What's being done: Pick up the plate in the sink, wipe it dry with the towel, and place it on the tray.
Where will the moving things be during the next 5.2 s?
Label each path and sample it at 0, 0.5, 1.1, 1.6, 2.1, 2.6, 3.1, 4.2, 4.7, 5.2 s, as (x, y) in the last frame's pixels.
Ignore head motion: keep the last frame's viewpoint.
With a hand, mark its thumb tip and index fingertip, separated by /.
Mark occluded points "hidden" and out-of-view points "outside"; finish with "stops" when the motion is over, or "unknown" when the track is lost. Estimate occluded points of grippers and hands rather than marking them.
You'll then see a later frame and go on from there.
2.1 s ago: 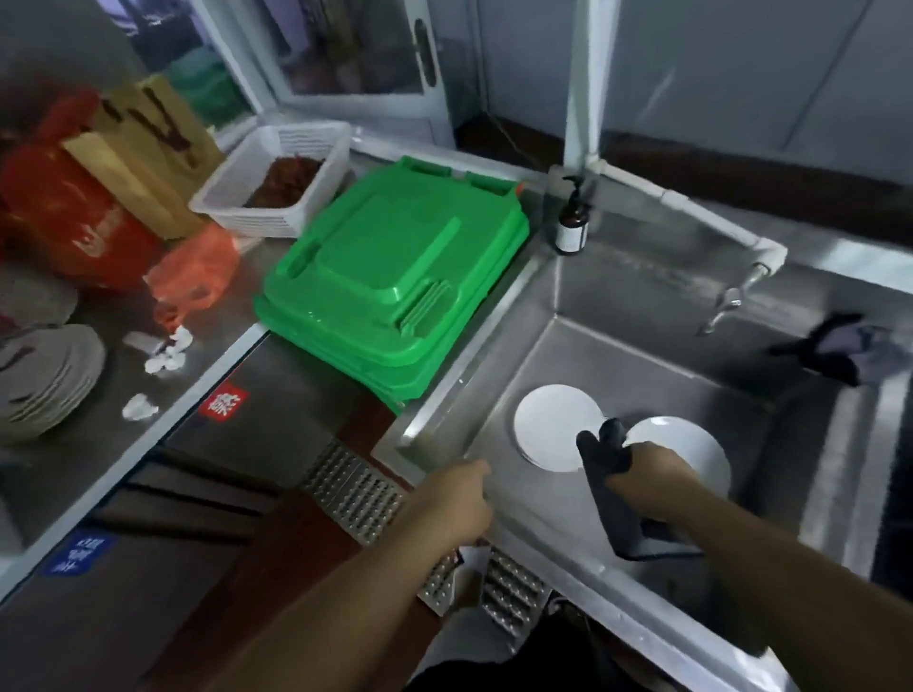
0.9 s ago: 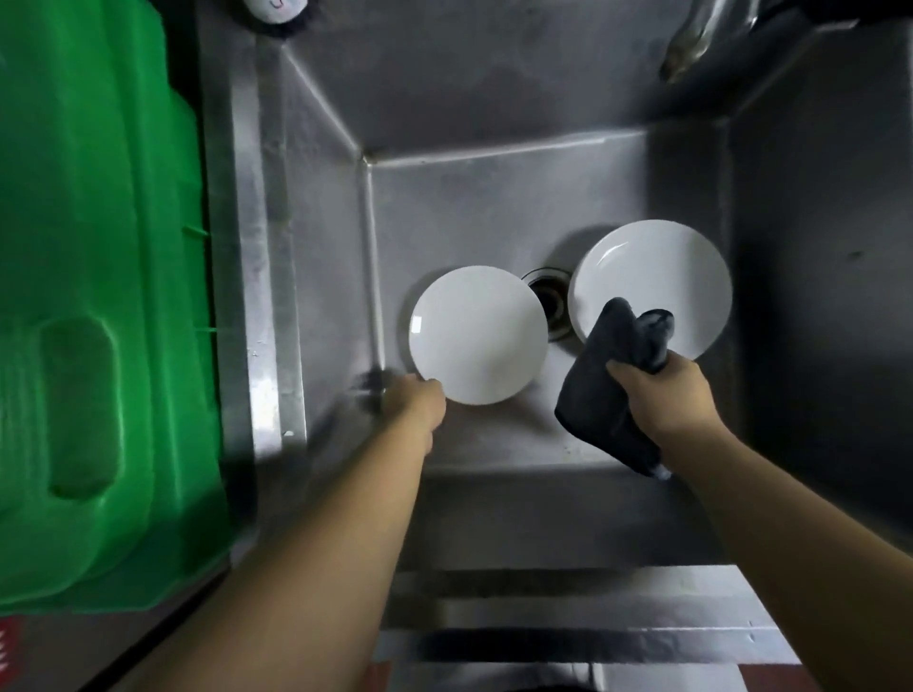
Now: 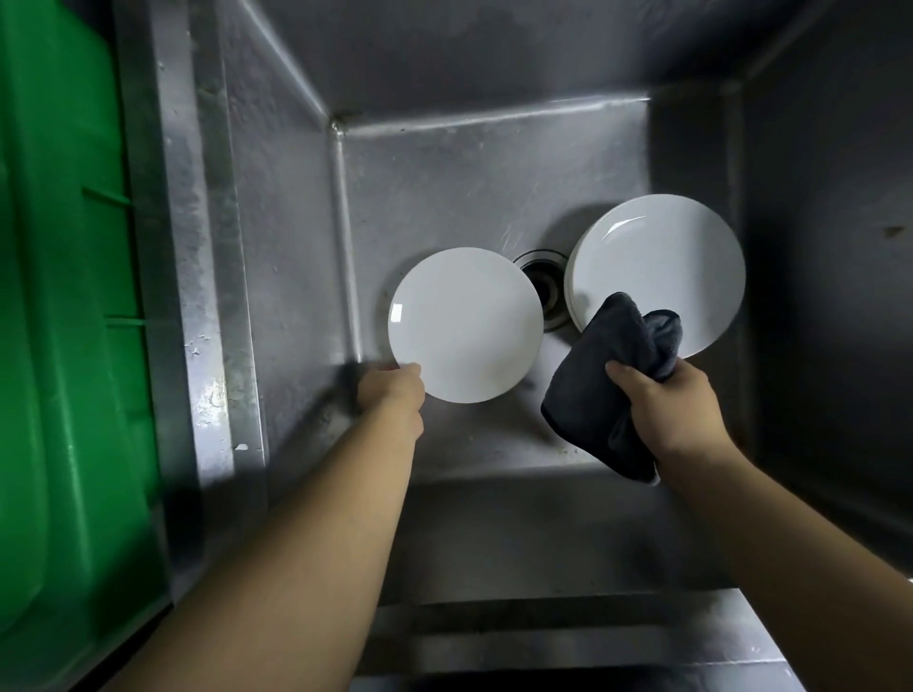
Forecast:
dark grey towel: (603, 382) (632, 412) (792, 466) hidden hidden hidden hidden hidden hidden hidden
round white plate: (465, 324) (447, 343) (440, 389) hidden hidden hidden hidden hidden hidden hidden
left hand: (415, 373)/(412, 373) (406, 390)/(392, 376) (388, 471)/(362, 402) unknown
right hand: (613, 359)/(620, 370) (645, 380)/(653, 383) (899, 416)/(831, 378) unknown

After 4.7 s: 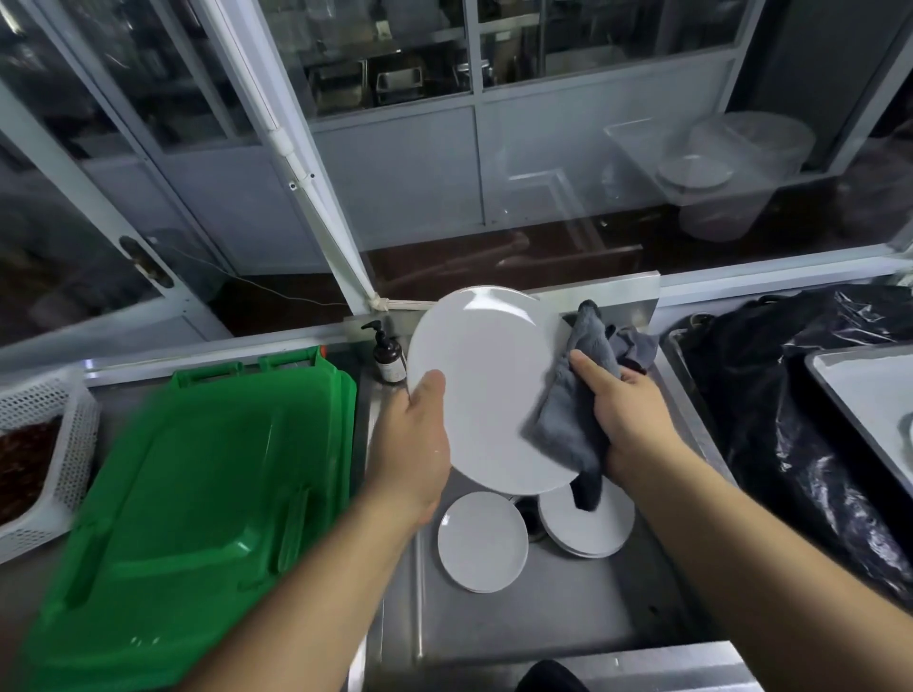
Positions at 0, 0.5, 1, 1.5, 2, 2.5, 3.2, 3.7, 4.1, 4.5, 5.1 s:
dark grey towel: (575, 410) (587, 420) (553, 445) (585, 415) (590, 436) (554, 451) (565, 432) (549, 439) (490, 420) (531, 389) (563, 473)
round white plate: (495, 391) (505, 413) (499, 381) (507, 402) (509, 403) (500, 392) (500, 395) (486, 390) (512, 400) (512, 409) (516, 407)
left hand: (439, 376)/(465, 385) (449, 379)/(468, 380) (481, 405)/(502, 388) (440, 368)/(457, 383) (461, 392)/(470, 388) (459, 410)/(490, 408) (441, 389)/(479, 401) (472, 433)/(486, 414) (481, 449)/(507, 429) (512, 466)/(533, 438) (494, 465)/(505, 388)
right hand: (570, 354)/(565, 369) (573, 370)/(571, 391) (559, 393)/(543, 402) (580, 360)/(574, 379) (584, 385)/(579, 401) (571, 393)/(562, 412) (566, 379)/(565, 404) (565, 402)/(565, 394) (484, 422)/(476, 362) (535, 345)/(534, 338) (544, 374)/(520, 384)

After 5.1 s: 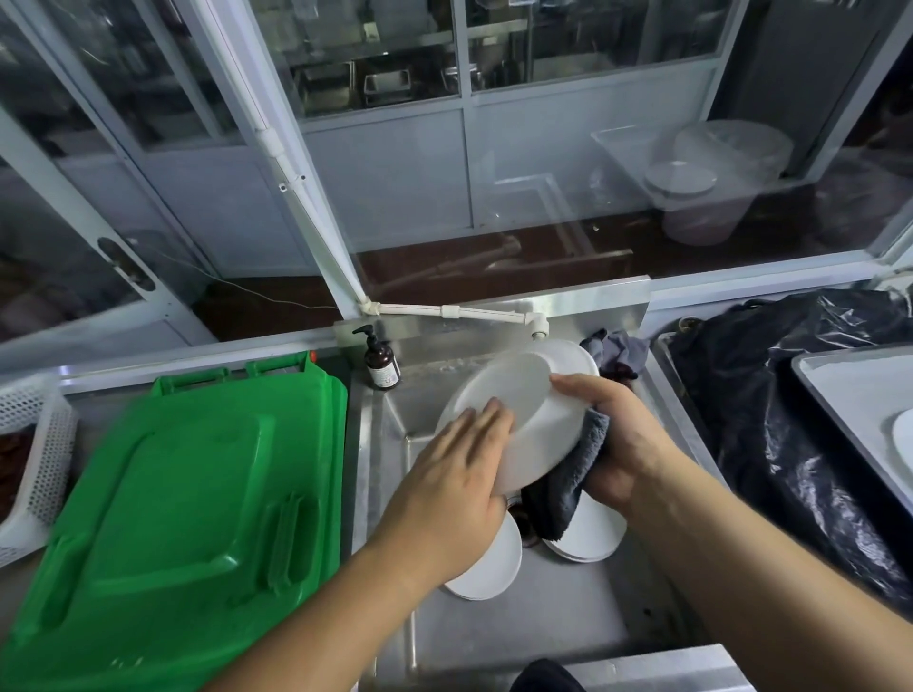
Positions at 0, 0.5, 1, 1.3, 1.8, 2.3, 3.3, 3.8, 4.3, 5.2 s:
dark grey towel: (565, 481) (595, 477) (599, 464) (599, 455) (607, 448) (572, 457) (612, 462) (564, 463) (605, 431) (584, 442)
round white plate: (516, 414) (523, 407) (472, 427) (474, 437) (495, 444) (498, 401) (509, 424) (496, 398) (505, 416) (493, 403)
left hand: (495, 474)/(506, 395) (430, 410)/(440, 401) (416, 428)/(416, 413) (416, 433)/(418, 414) (440, 438)/(462, 416) (478, 432)/(471, 399) (416, 380)/(456, 371) (447, 382)/(453, 382) (439, 366)/(462, 366) (424, 362)/(433, 349)
right hand: (545, 380)/(519, 390) (576, 388)/(547, 385) (628, 377)/(563, 395) (593, 411)/(561, 410) (592, 394)/(561, 414) (578, 377)/(550, 388) (595, 384)/(565, 395) (575, 387)/(551, 393) (577, 364)/(549, 381) (567, 360)/(541, 375)

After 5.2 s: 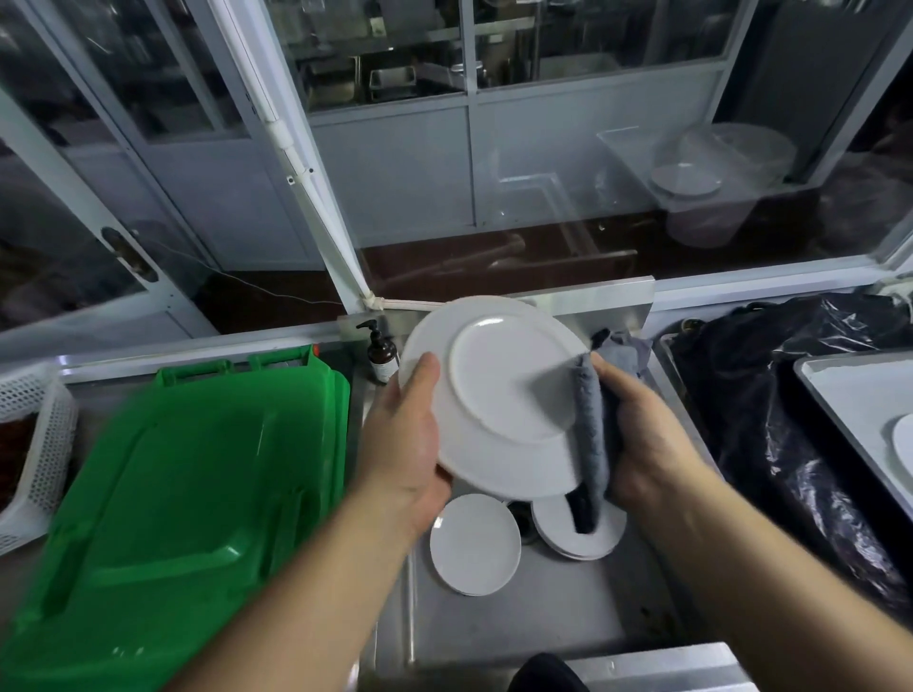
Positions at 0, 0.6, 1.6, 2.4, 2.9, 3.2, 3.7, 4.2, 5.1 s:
dark grey towel: (591, 439) (623, 431) (593, 457) (568, 466) (569, 422) (498, 426) (536, 345) (541, 455) (643, 521)
round white plate: (501, 398) (523, 429) (512, 398) (488, 412) (502, 413) (520, 437) (526, 441) (529, 411) (552, 429)
left hand: (433, 356)/(442, 344) (457, 367)/(483, 374) (456, 366)/(476, 365) (432, 389)/(443, 378) (474, 423)/(491, 415) (495, 445)/(517, 439) (517, 462)/(521, 475) (506, 484)/(485, 515) (448, 421)/(447, 401)
right hand: (575, 357)/(548, 372) (587, 367)/(558, 384) (589, 376)/(566, 397) (565, 379)/(552, 410) (560, 405)/(548, 391) (505, 443)/(471, 391) (537, 329)/(522, 342) (542, 397)/(518, 407) (622, 442)/(593, 428)

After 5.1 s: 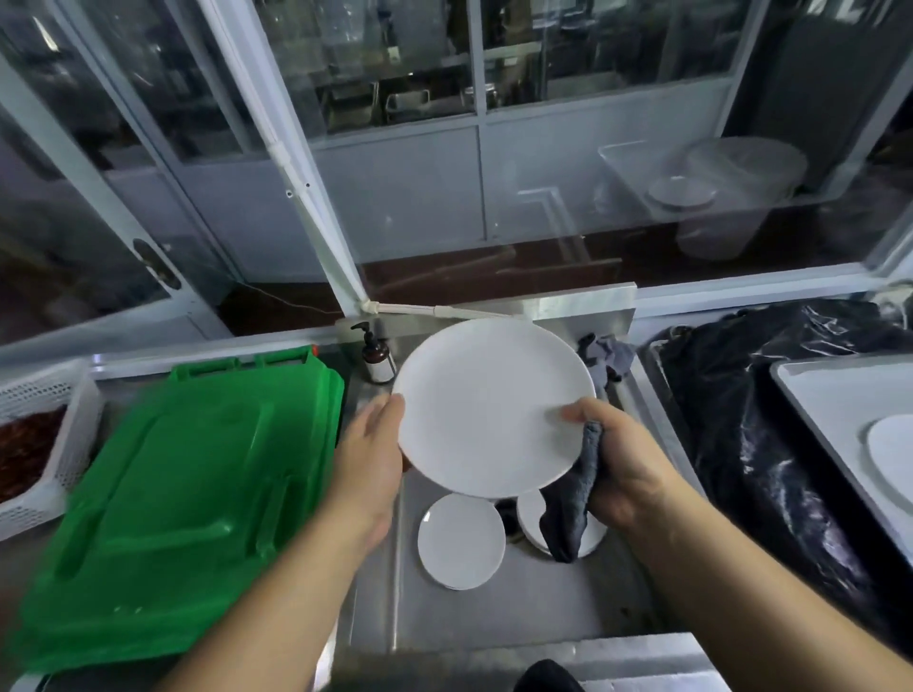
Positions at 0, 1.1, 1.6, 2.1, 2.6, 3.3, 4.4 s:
dark grey towel: (573, 492) outside hidden hidden outside outside outside
round white plate: (494, 408) outside outside outside outside outside outside
left hand: (398, 397)/(402, 382) outside outside outside outside outside (887, 476)/(901, 485)
right hand: (555, 420)/(537, 410) outside unknown

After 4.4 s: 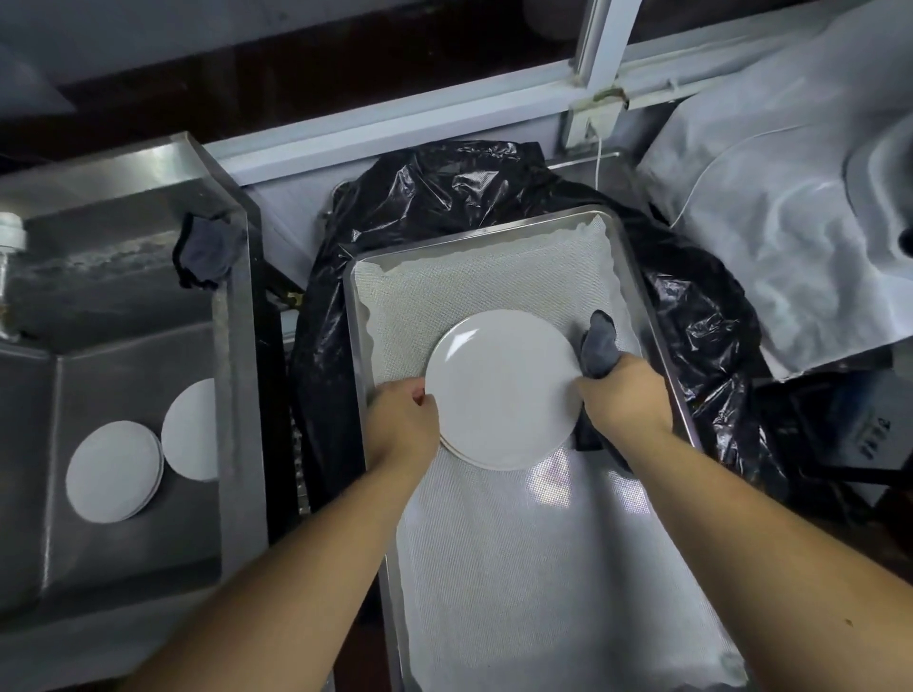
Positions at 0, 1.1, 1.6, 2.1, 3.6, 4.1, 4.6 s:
dark grey towel: (599, 364) (670, 570) outside outside (9, 569) (56, 531) (111, 513)
left hand: (418, 407)/(431, 415) (458, 611)/(452, 543) outside outside outside outside (27, 516)/(43, 519)
right hand: (589, 387)/(595, 385) (680, 576)/(689, 580) outside outside outside/(18, 550) (30, 502)/(75, 501) (103, 494)/(124, 490)

